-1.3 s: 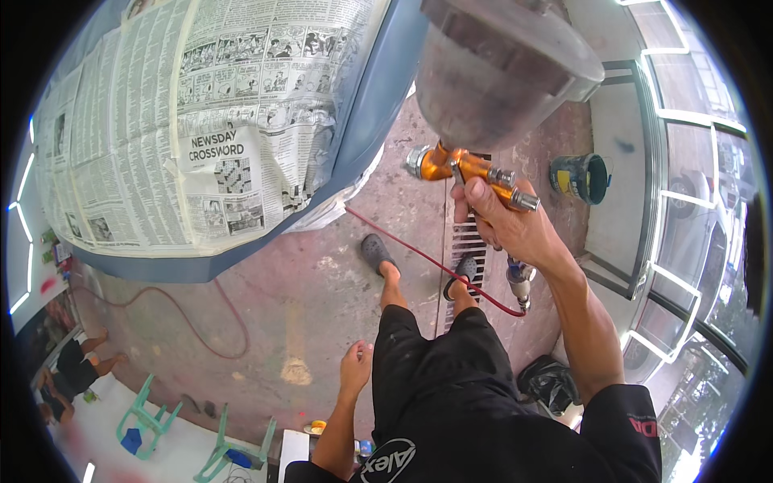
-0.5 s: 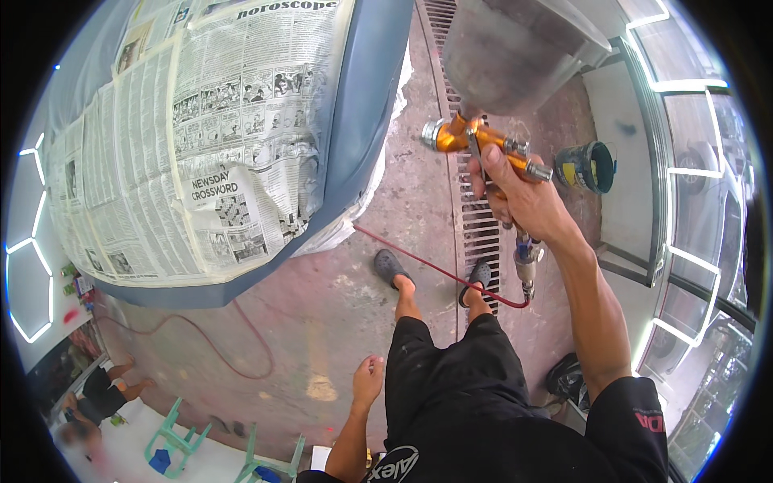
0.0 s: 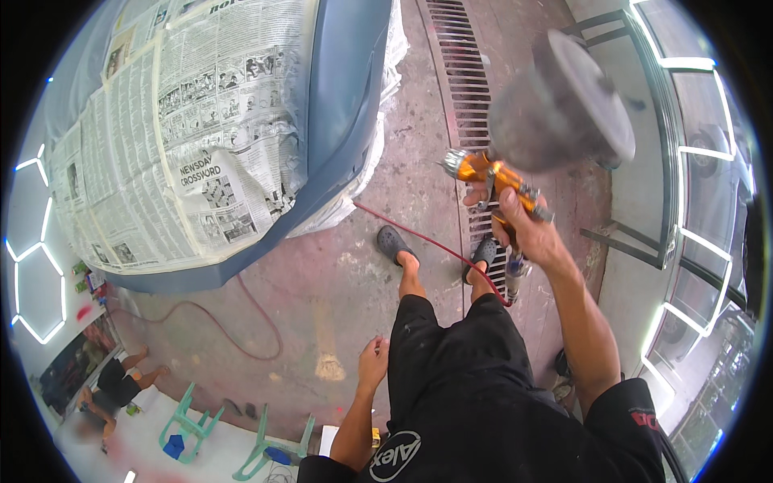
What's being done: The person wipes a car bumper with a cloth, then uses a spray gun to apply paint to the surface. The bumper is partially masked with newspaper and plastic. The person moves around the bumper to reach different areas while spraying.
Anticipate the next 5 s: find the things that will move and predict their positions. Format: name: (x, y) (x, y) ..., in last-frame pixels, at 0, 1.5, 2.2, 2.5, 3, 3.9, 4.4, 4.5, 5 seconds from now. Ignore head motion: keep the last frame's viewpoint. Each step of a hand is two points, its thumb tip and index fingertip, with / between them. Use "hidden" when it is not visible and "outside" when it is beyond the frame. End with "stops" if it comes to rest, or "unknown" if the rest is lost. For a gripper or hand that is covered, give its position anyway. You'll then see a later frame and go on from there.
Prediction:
orange spray gun with gray cup: (495, 173) (717, 296) (667, 145) (603, 93) (581, 108) (557, 114) (568, 120) (570, 118) (566, 112)
red air hose: (429, 240) (501, 288) (529, 311) (608, 267) (541, 282) (530, 238) (533, 245) (536, 245) (534, 267)
left hand: (386, 340)/(382, 338) (496, 288)/(486, 287) (528, 311)/(527, 314) (564, 253)/(549, 256) (566, 254)/(534, 250) (550, 235)/(521, 234) (553, 236)/(525, 236) (553, 236)/(525, 235) (557, 246)/(533, 248)
right hand: (503, 183)/(481, 190) (716, 298)/(712, 281) (681, 153)/(662, 147) (630, 104)/(609, 108) (592, 108)/(575, 113) (566, 115)/(550, 118) (576, 120)/(562, 124) stops

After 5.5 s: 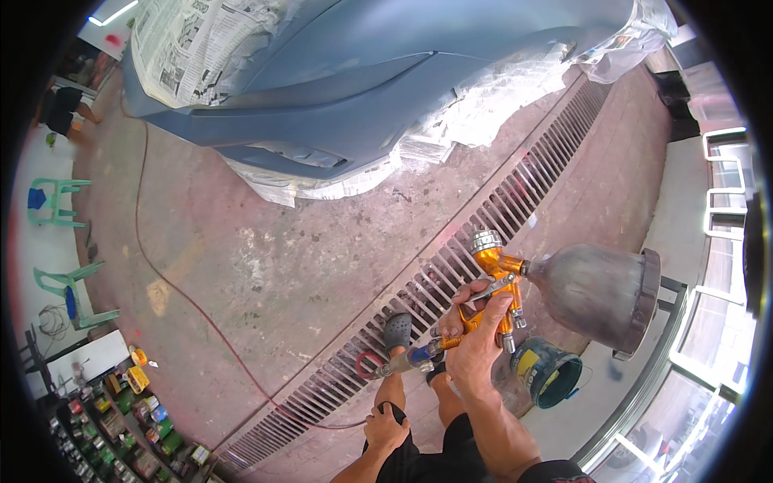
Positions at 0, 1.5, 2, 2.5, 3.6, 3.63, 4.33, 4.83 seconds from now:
orange spray gun with gray cup: (504, 275) (527, 329) (522, 325) stops
red air hose: (275, 405) (456, 411) (457, 417) (276, 408) stops
black sanding pad with yellow sandpaper: hidden hidden hidden (565, 365) (569, 408) (570, 408) (443, 353) (370, 365)
left hand: (407, 421)/(385, 407) (428, 405)/(399, 380) (444, 408)/(418, 386) (454, 414)/(431, 396) (504, 426)/(505, 405) (511, 422)/(514, 400) (440, 361)/(435, 335) (360, 363)/(379, 342)
right hand: (509, 294)/(474, 292) (521, 322)/(508, 317) (503, 322)/(490, 323) (563, 372)/(562, 370) (572, 406)/(569, 408) (573, 404)/(569, 406) (458, 347)/(450, 351) (372, 334)/(368, 326)

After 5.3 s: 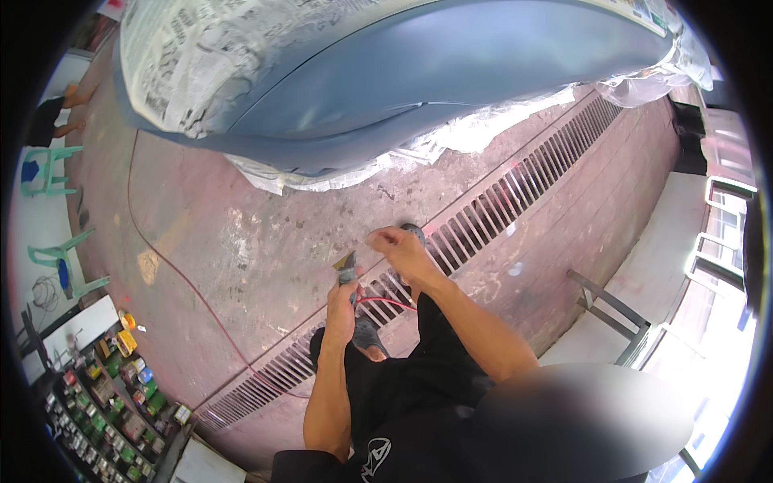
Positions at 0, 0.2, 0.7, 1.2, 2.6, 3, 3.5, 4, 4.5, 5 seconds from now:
black sanding pad with yellow sandpaper: (347, 267) (359, 238) (381, 226) (381, 203) (373, 207) (389, 186) (397, 124) (396, 122) (401, 119) (409, 113)
left hand: (352, 284)/(362, 278) (361, 248)/(371, 245) (383, 232)/(383, 223) (381, 206)/(387, 213) (368, 218)/(379, 203) (393, 196)/(398, 171) (389, 134)/(404, 109) (392, 129)/(403, 106) (396, 127)/(407, 103) (403, 122)/(415, 98)
right hand: (372, 241)/(373, 241) (401, 211)/(400, 216) (413, 175)/(413, 172) (451, 196)/(446, 188) (508, 172)/(503, 162) (501, 148)/(495, 140) (494, 149)/(486, 140) stops

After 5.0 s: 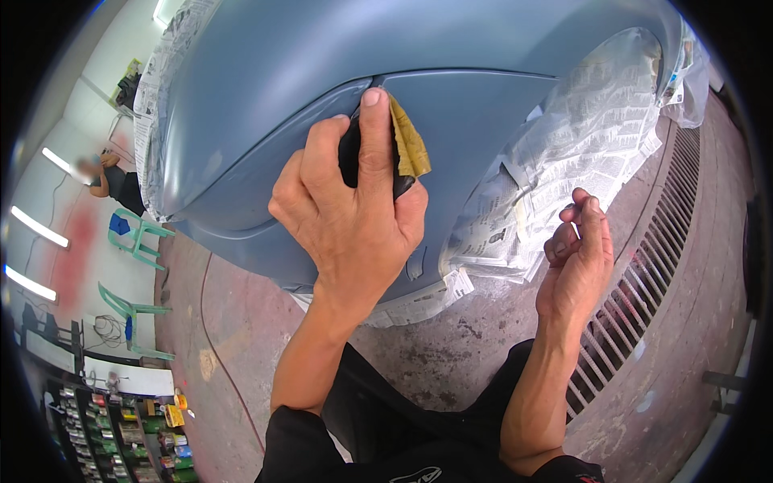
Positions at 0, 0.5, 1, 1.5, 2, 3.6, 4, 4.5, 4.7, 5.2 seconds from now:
black sanding pad with yellow sandpaper: (391, 145) (393, 136) (390, 130) (388, 126) (385, 126) (387, 133) (376, 149) (388, 138) (385, 141) (381, 136)
left hand: (396, 175)/(376, 101) (399, 170)/(381, 94) (395, 169)/(386, 90) (392, 167)/(382, 92) (391, 164)/(379, 96) (392, 175)/(376, 102) (384, 186)/(368, 114) (400, 167)/(378, 101) stops

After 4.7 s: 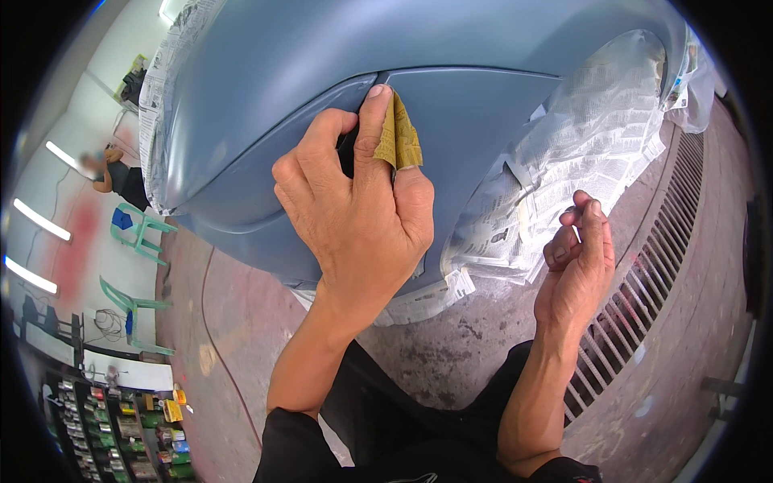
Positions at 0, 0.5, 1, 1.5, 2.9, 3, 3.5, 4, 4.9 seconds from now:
black sanding pad with yellow sandpaper: (390, 135) (386, 131) (403, 125) (375, 183) (415, 124) (404, 136) (388, 162) (384, 172) (400, 126)
left hand: (400, 158)/(386, 95) (399, 159)/(384, 92) (396, 159)/(388, 88) (370, 210)/(361, 133) (402, 159)/(390, 91) (394, 164)/(388, 95) (375, 185)/(381, 120) (380, 201)/(370, 131) (401, 162)/(381, 99)

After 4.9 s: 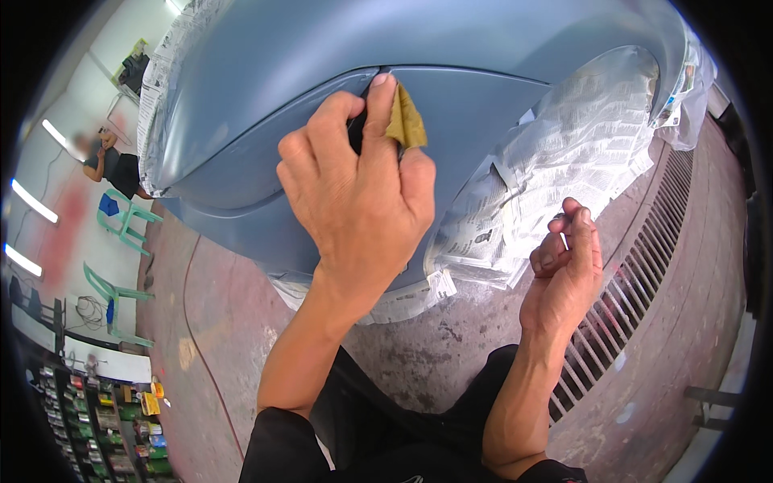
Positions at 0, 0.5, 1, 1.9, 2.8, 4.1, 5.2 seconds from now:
black sanding pad with yellow sandpaper: (395, 122) (367, 167) (370, 176) (393, 122) (387, 122) (385, 112) (379, 154)
left hand: (393, 155)/(379, 95) (373, 182)/(360, 126) (362, 202)/(350, 136) (395, 143)/(383, 88) (377, 140)/(384, 87) (383, 138)/(387, 88) (371, 167)/(373, 110)
right hand: (586, 210)/(567, 201) (589, 213)/(570, 203) (584, 212)/(564, 202) (578, 209)/(558, 198) (585, 210)/(564, 200) (586, 211)/(565, 200) (572, 210)/(551, 201)

